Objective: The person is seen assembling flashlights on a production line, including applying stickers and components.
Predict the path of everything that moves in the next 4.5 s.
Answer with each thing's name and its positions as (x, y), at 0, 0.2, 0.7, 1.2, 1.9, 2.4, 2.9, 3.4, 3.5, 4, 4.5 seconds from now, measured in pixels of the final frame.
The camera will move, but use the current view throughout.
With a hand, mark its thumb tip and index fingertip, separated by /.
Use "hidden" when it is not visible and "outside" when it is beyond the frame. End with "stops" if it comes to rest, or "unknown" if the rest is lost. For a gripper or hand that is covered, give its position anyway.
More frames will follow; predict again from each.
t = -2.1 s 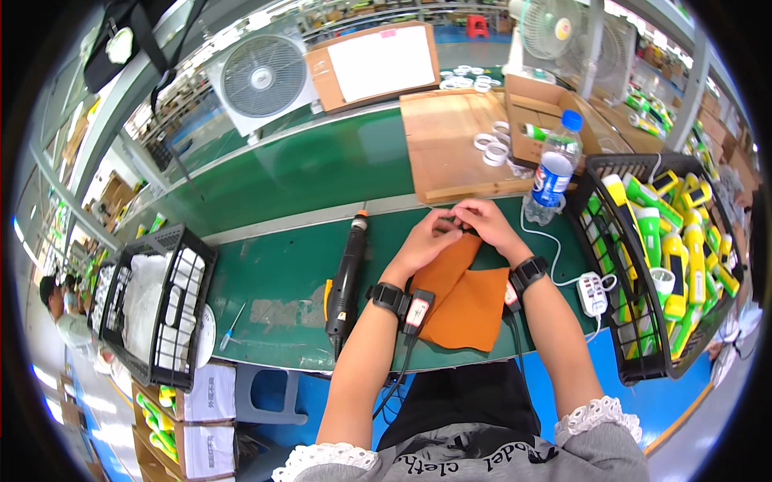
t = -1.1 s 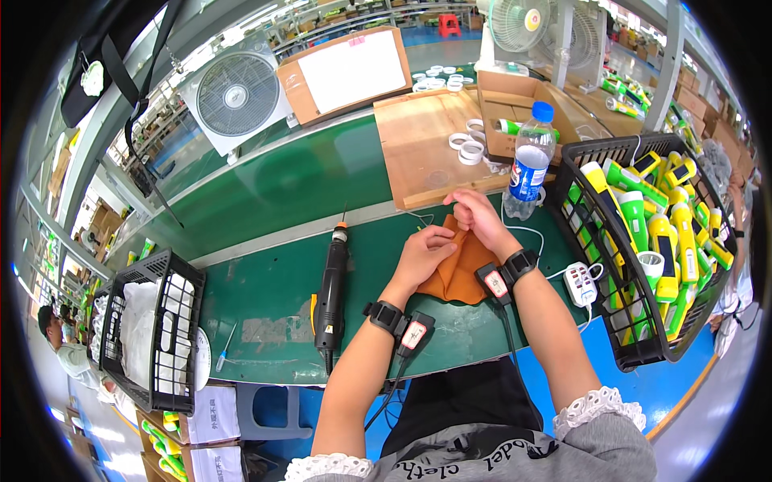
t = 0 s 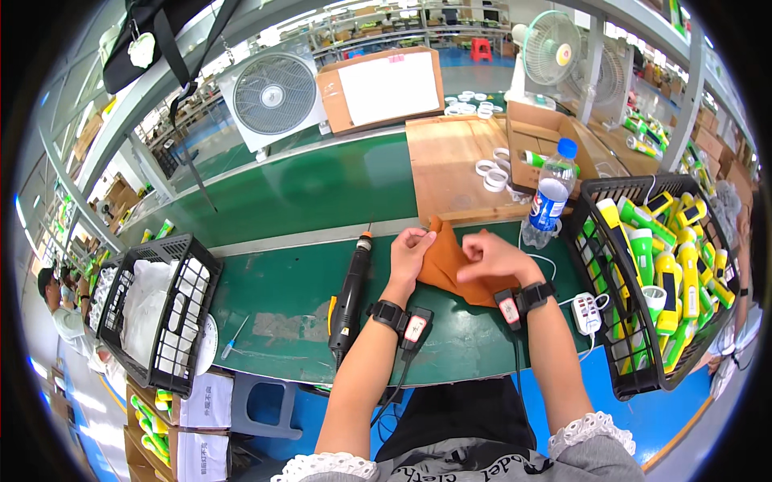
orange cloth: (458, 268) (462, 255) (480, 266) (470, 257) (462, 243) (467, 259) (467, 248) (453, 223) (454, 216) (455, 236) (456, 265)
left hand: (433, 234)/(430, 235) (427, 228)/(426, 232) (391, 215)/(389, 212) (441, 237)/(440, 235) (430, 230)/(426, 214) (409, 222)/(404, 197) (426, 225)/(428, 215) (420, 227)/(420, 211) (417, 224)/(418, 211) (418, 222)/(407, 199) (420, 251)/(411, 232)
right hand: (460, 278)/(478, 260) (463, 285)/(469, 273) (502, 205)/(499, 194) (484, 217)/(492, 185) (487, 216)/(496, 180) (502, 203)/(509, 186) (505, 205)/(508, 192) (504, 207)/(498, 197) (505, 204)/(499, 196) (514, 202)/(516, 197) (487, 242)/(490, 226)

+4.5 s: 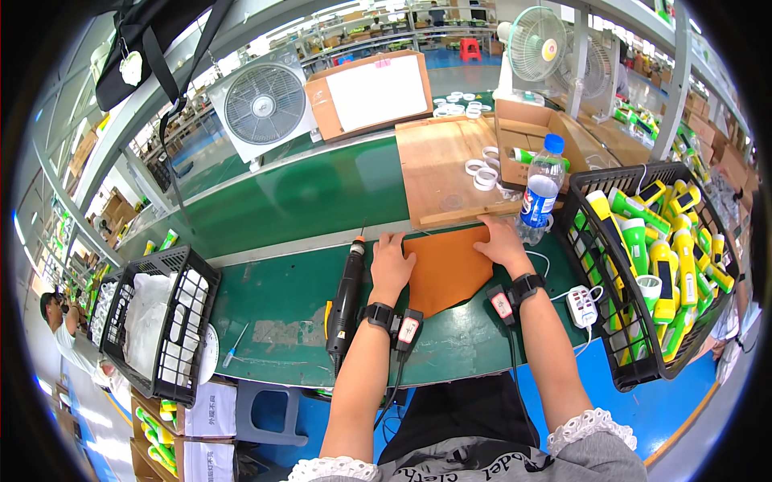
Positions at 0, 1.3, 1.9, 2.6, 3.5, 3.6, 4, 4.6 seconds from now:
orange cloth: (448, 266) (444, 238) (445, 264) (430, 277) stops
left hand: (412, 254)/(402, 236) (409, 230)/(397, 224) (434, 256)/(427, 248) (446, 257)/(442, 255) stops
right hand: (479, 242)/(481, 225) (478, 217)/(480, 213) (454, 249)/(449, 235) (458, 246)/(457, 241) (445, 252)/(446, 250) stops

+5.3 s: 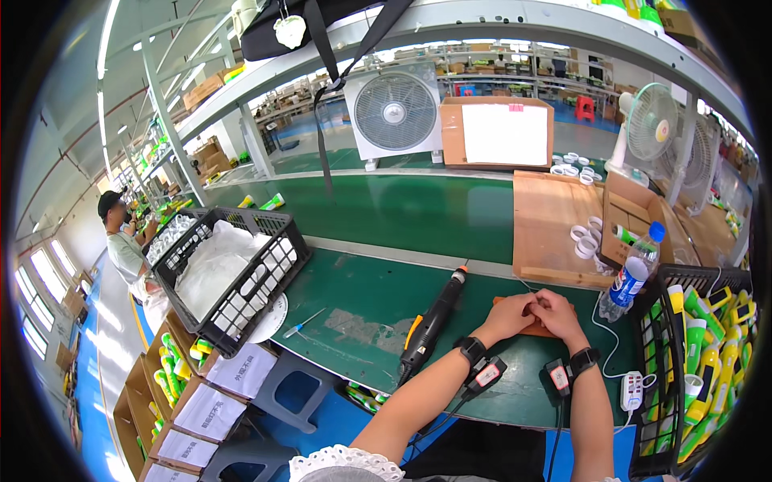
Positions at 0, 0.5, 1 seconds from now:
right hand: (532, 305)/(533, 305) (532, 305)/(533, 305) (521, 319)/(517, 316)

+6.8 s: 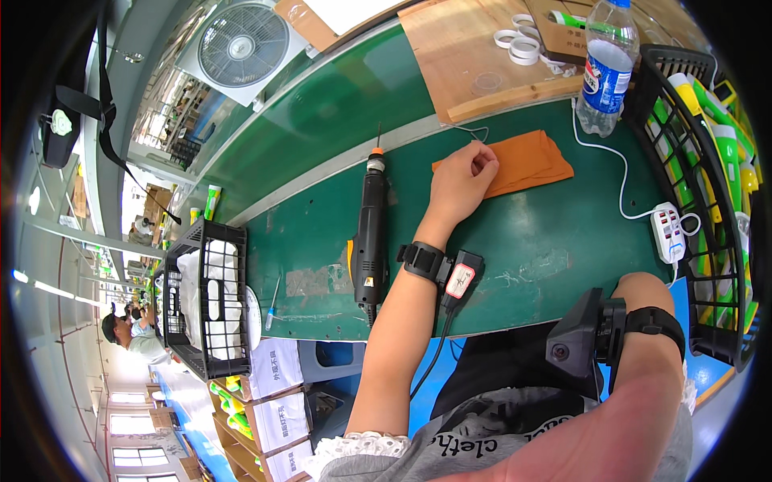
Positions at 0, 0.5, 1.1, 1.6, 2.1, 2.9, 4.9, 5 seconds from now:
left hand: (494, 166)/(490, 163) (494, 165)/(489, 163) (492, 153)/(488, 152) (492, 158)/(486, 153) (494, 149)/(490, 145) (499, 156)/(493, 153) stops

